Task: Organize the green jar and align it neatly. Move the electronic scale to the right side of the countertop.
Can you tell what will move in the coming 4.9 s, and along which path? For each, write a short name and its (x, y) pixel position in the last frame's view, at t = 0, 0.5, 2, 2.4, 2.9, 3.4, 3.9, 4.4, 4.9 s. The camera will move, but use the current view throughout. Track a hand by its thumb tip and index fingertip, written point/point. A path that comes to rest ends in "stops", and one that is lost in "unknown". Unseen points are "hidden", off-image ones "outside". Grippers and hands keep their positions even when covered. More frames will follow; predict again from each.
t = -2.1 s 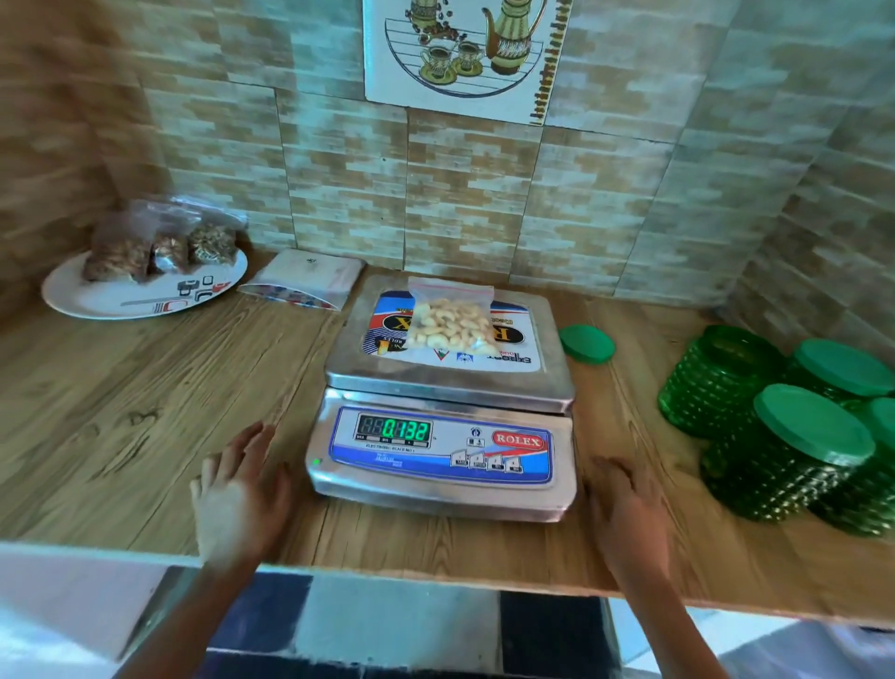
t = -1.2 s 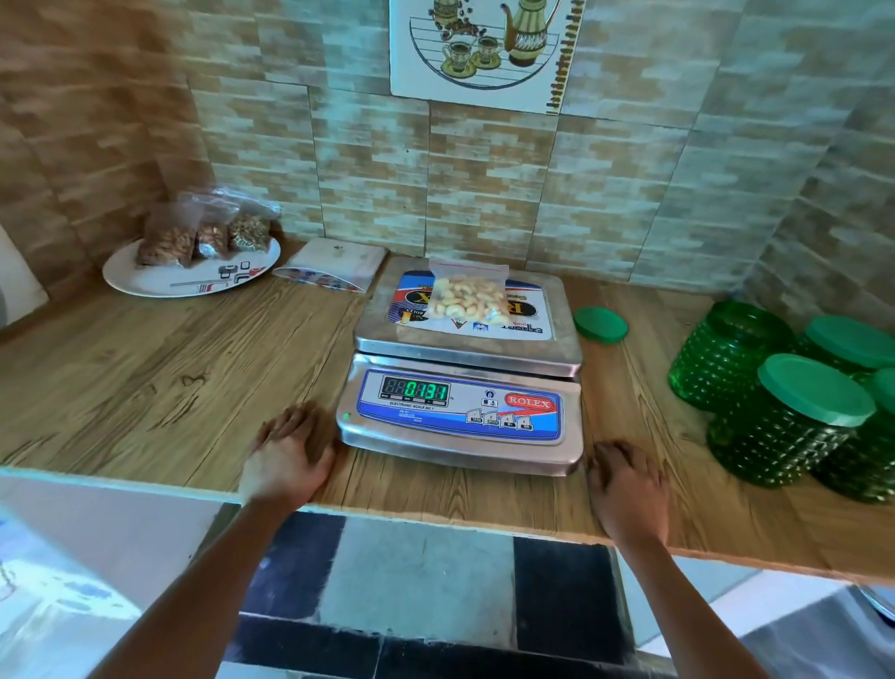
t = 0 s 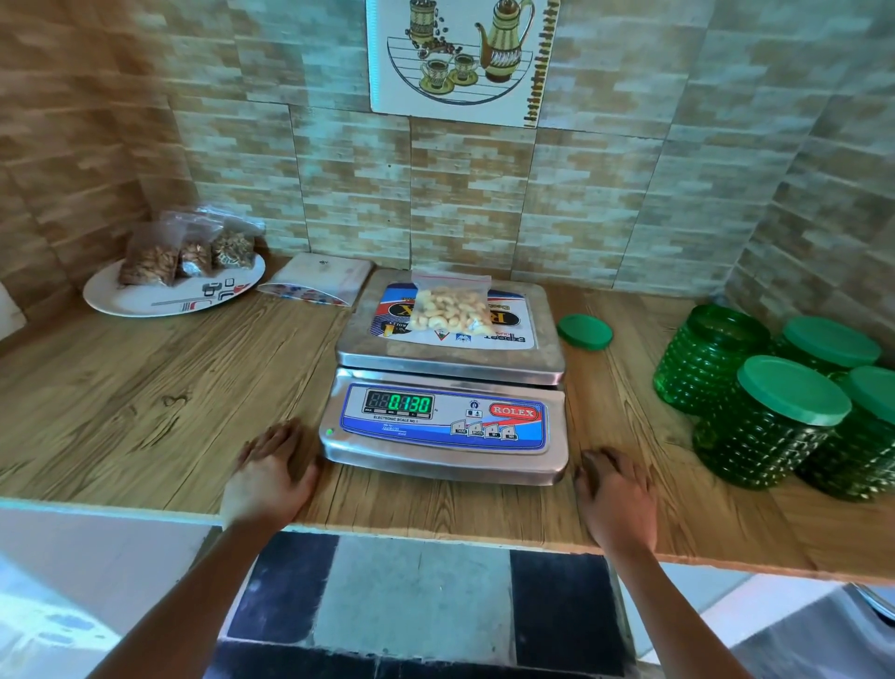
clear zip bag of cashews: (450, 307) (450, 307) (454, 307) (454, 286) (454, 292) (359, 282) (212, 273) (186, 244) (208, 252)
left hand: (315, 458)/(298, 430) (312, 458)/(299, 439) (422, 264)/(436, 276) (422, 249)/(436, 241) (434, 335)/(432, 280) (336, 319)/(321, 270) (169, 306)/(158, 270) (168, 274)/(161, 253) (191, 269)/(182, 246)
right hand: (581, 473)/(587, 454) (578, 475)/(583, 462) (486, 291)/(502, 277) (457, 322)/(475, 278) (453, 341)/(461, 295) (363, 326)/(367, 284) (209, 302)/(229, 262) (157, 249)/(211, 229) (206, 264)/(225, 230)

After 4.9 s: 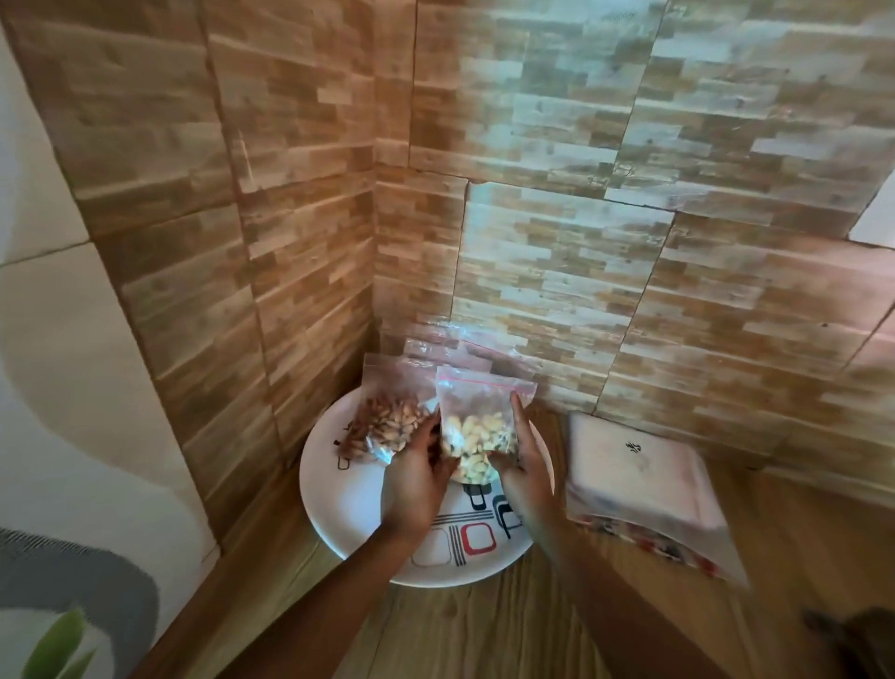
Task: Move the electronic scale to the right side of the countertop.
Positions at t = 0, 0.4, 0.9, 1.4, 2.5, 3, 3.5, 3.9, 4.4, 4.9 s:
clear zip bag of cashews: (478, 424) (487, 432) (486, 432) (485, 430) (494, 444) (494, 444) (494, 444) hidden hidden hidden
left hand: (457, 457)/(445, 413) (465, 448)/(462, 397) (458, 456)/(451, 403) (475, 480)/(476, 433) outside outside outside outside outside outside
right hand: (482, 453)/(516, 396) (487, 464)/(509, 404) (483, 465)/(510, 408) (512, 475)/(520, 413) outside outside outside unknown

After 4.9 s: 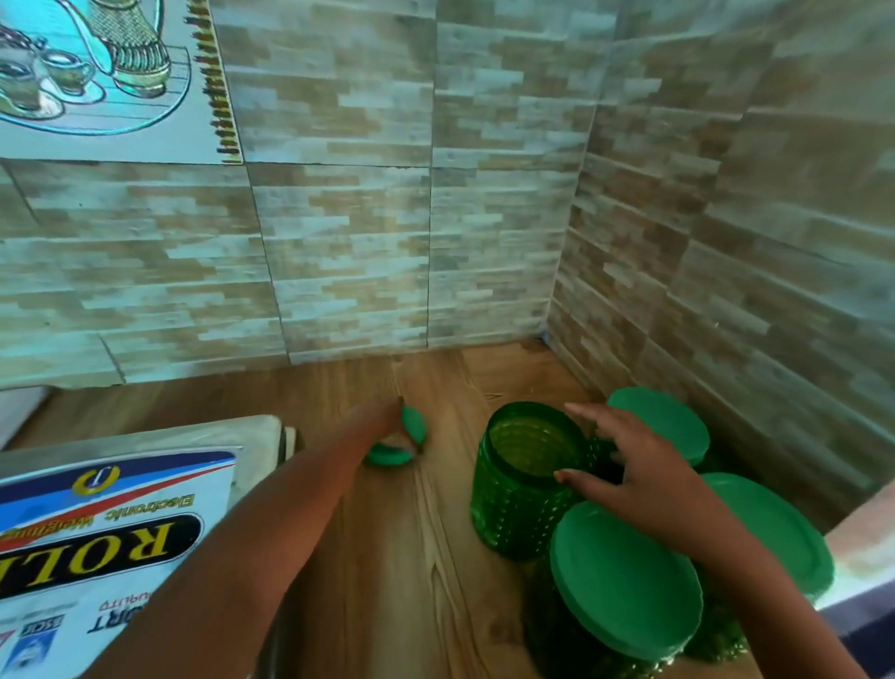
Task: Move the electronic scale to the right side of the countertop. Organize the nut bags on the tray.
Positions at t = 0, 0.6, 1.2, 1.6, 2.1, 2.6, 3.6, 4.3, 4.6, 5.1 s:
green jar lid: (394, 435) (544, 442) (539, 445) (539, 445) (537, 444) (531, 447) (531, 444) (534, 448) (532, 447) (541, 447)
left hand: (424, 454)/(397, 402) (569, 480)/(567, 399) (556, 531)/(504, 417) (551, 521)/(504, 426) (546, 522)/(503, 428) (552, 523)/(503, 426) (549, 523)/(514, 429) (554, 530)/(507, 431) (555, 531)/(505, 435) (562, 577)/(483, 475)
right hand: (552, 471)/(556, 394) (567, 495)/(588, 388) (506, 493)/(469, 388) (505, 422)/(592, 436) (510, 479)/(525, 417) (552, 506)/(482, 409) (490, 481)/(474, 402) (528, 512)/(478, 415) (522, 512)/(480, 413) (574, 585)/(520, 444)

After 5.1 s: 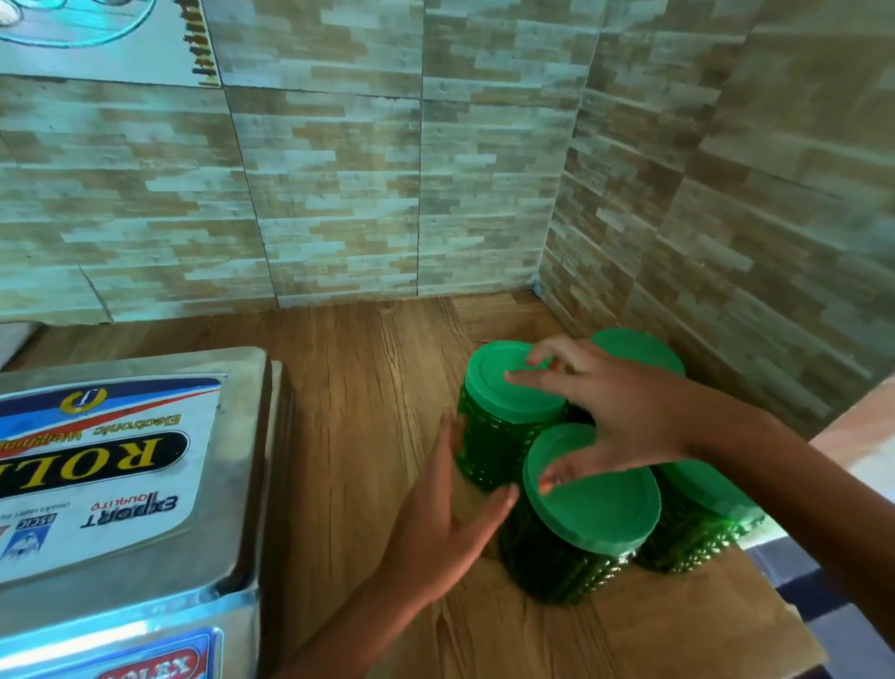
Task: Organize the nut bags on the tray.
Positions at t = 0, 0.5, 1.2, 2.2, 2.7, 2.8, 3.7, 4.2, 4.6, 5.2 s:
green textured jar with lid: (629, 368) (629, 368) (629, 368) (623, 384) (621, 387) (620, 384) (629, 386) (629, 386) (629, 386) (620, 383)
green textured jar with lid: (695, 507) (695, 507) (695, 507) (695, 507) (695, 507) (695, 507) (693, 487) (693, 483) (693, 484) (703, 485)
left hand: (529, 489)/(460, 399) (616, 593)/(521, 462) (619, 582)/(529, 428) (589, 407)/(598, 361) (599, 424)/(579, 390) (579, 394)/(562, 366) (787, 576)/(663, 484) (751, 540)/(645, 464) (776, 644)/(695, 520) (417, 407)/(371, 371)
right hand: (537, 489)/(497, 369) (568, 581)/(505, 432) (583, 453)/(566, 393) (620, 403)/(598, 319) (614, 403)/(604, 322) (614, 405)/(612, 327) (728, 537)/(646, 400) (710, 535)/(647, 399) (714, 539)/(647, 396) (598, 408)/(602, 315)

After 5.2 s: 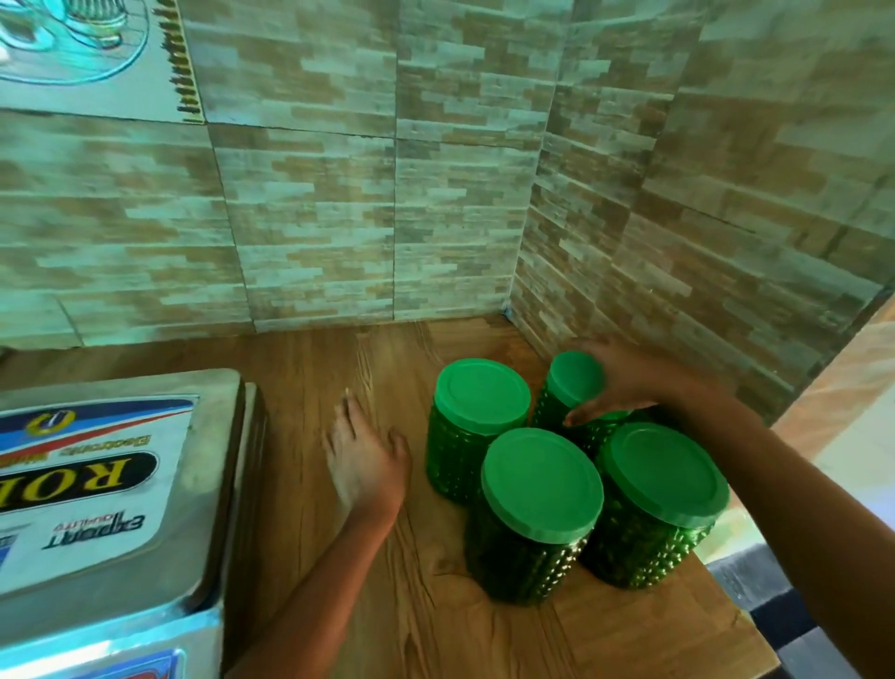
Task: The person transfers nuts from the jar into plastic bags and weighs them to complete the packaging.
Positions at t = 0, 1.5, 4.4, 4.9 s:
green textured jar with lid: (582, 402) (501, 292) stops
green textured jar with lid: (531, 514) (531, 514) (481, 424) (384, 302)
left hand: (391, 428)/(346, 393) (393, 449)/(362, 431) (392, 441)/(356, 412) (398, 467)/(373, 459)
right hand: (562, 426)/(565, 339) (420, 326)/(429, 310) (492, 441)/(438, 356) (374, 317)/(370, 253)

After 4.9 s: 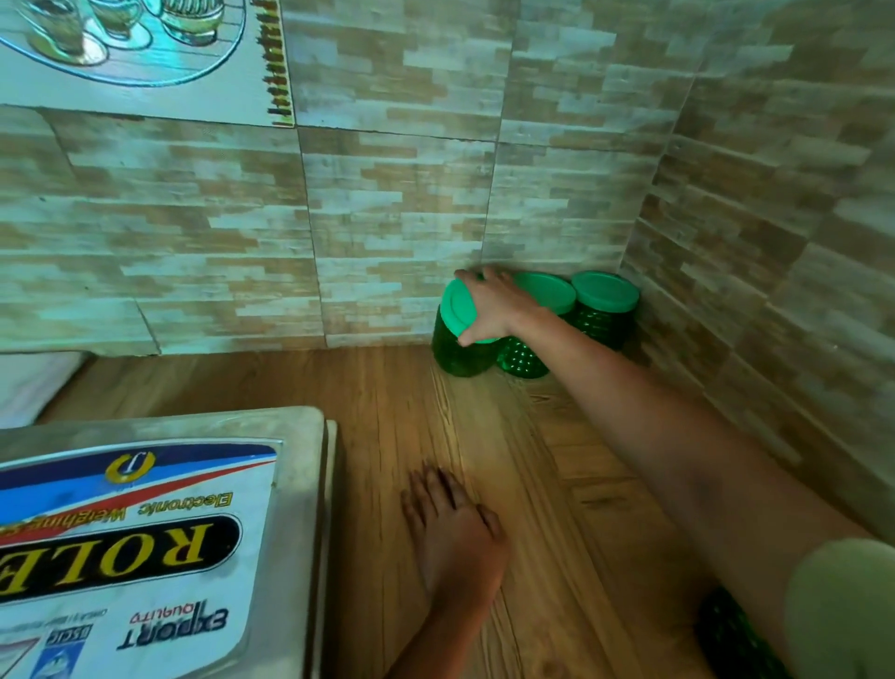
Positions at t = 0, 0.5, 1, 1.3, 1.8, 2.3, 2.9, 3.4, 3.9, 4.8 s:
green textured jar with lid: (738, 637) (738, 637) (738, 637) (783, 619) (701, 542) (406, 342) (401, 328) stops
left hand: (486, 526)/(453, 507) (485, 524)/(450, 505) (477, 512)/(442, 473) (469, 513)/(436, 478) (480, 509)/(441, 470) (489, 521)/(449, 499) (490, 524)/(454, 501) (484, 513)/(445, 487) (491, 507)/(474, 467) outside
right hand: (460, 344)/(458, 271) (470, 340)/(473, 282) (786, 572)/(716, 457) outside/(797, 535) (735, 577)/(653, 466) (428, 365)/(383, 288) (402, 333)/(389, 274) (441, 362)/(433, 304) (517, 471)/(513, 400) outside

